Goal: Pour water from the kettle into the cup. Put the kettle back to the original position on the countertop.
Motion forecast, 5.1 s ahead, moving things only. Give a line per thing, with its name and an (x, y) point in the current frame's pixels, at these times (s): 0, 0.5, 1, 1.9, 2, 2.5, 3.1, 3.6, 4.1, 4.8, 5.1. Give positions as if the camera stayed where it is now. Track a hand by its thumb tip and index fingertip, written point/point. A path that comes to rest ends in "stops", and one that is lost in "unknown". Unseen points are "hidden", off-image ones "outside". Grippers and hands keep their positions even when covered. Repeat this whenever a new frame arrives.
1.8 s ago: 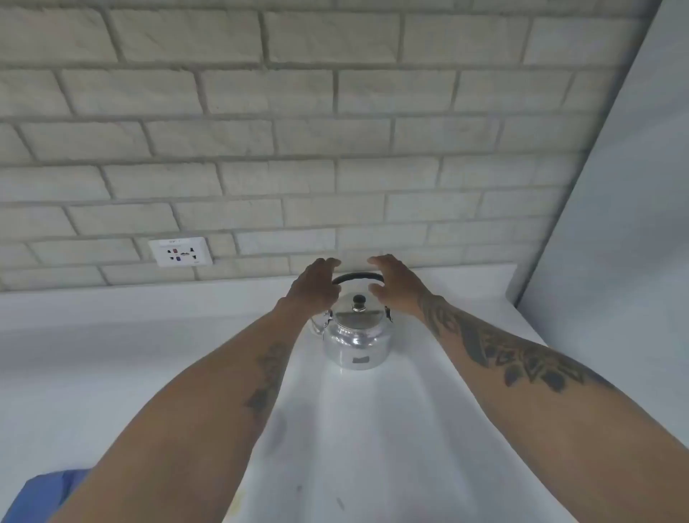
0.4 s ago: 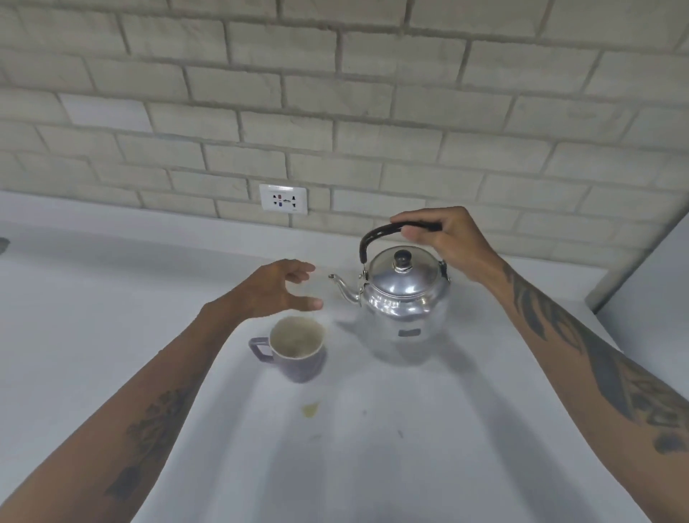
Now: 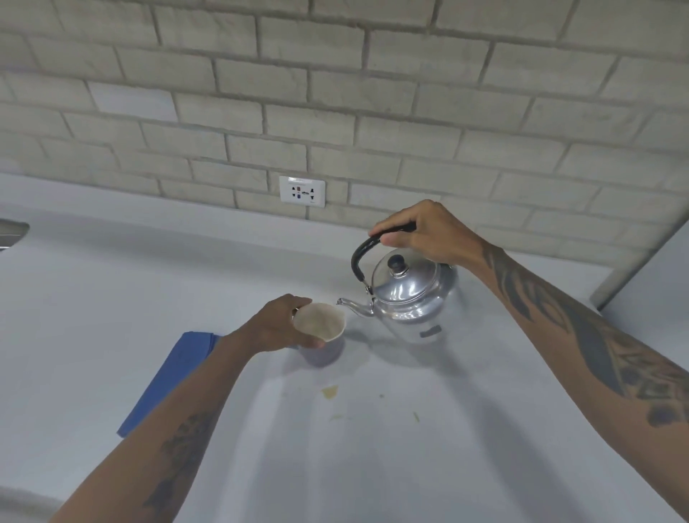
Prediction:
silver kettle with black handle: (412, 299) (415, 293) (415, 289) (417, 281) (417, 280) (419, 277) (418, 283) (419, 315) (451, 299) (479, 298) (469, 300)
left hand: (325, 346)/(313, 317) (325, 344)/(316, 305) (324, 344)/(316, 305) (324, 343)/(316, 305) (325, 343)/(316, 307) (325, 344)/(314, 304) (327, 343)/(320, 309) (362, 286)/(356, 251) (447, 240)/(450, 235) (481, 247)/(478, 245) (474, 254)/(469, 251)
right hand: (383, 239)/(372, 231) (364, 247)/(353, 244) (360, 244)/(352, 243) (355, 239)/(347, 238) (354, 239)/(347, 239) (354, 236)/(345, 237) (366, 236)/(356, 234) (416, 246)/(405, 235) (471, 237)/(471, 231) (503, 254)/(507, 251) (492, 260)/(498, 258)

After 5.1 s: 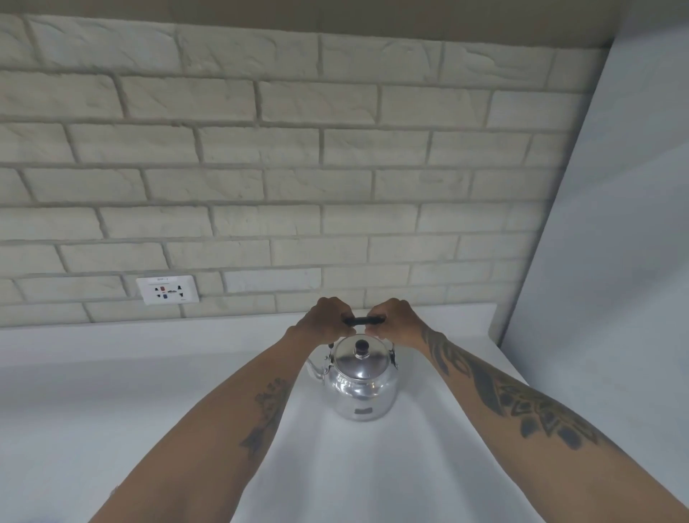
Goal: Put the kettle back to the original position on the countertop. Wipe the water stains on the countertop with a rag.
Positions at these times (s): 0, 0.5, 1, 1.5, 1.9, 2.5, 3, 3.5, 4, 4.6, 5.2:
folded blue rag: outside outside outside outside outside outside (153, 485) outside outside outside outside
left hand: (353, 331)/(349, 329) (348, 332)/(349, 328) (261, 364)/(256, 320) outside outside outside outside outside outside outside outside
right hand: (372, 334)/(374, 333) (367, 332)/(370, 332) (305, 334)/(314, 296) outside/(10, 422) outside outside (148, 428)/(140, 428) outside/(367, 512) outside outside outside/(226, 520)

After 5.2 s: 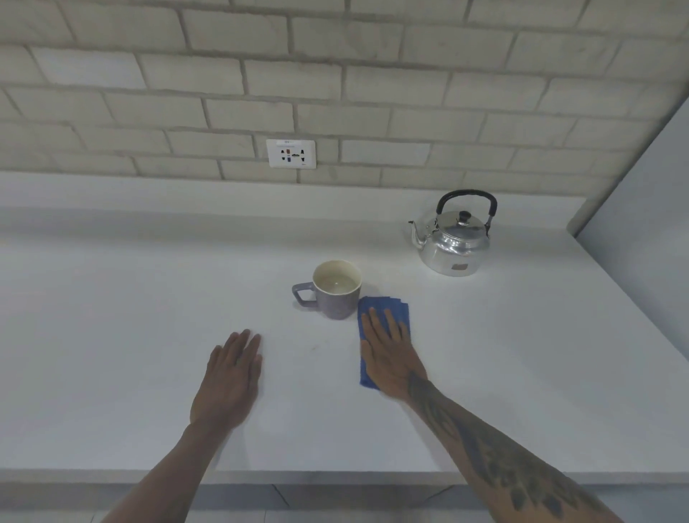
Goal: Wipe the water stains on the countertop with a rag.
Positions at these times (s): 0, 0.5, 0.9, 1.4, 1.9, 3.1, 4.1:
folded blue rag: (384, 340) (288, 365) (376, 365) (423, 334) (423, 342) (421, 324) (211, 343)
left hand: (253, 359)/(254, 334) (248, 360)/(250, 334) (253, 361)/(255, 333) (254, 361)/(255, 334) (340, 350)/(333, 335) (418, 343)/(402, 339) (202, 383)/(192, 383)
right hand: (371, 336)/(370, 315) (271, 373)/(268, 341) (360, 369)/(359, 341) (405, 335)/(407, 307) (409, 310)/(415, 288) (423, 289)/(426, 282) (220, 293)/(213, 292)

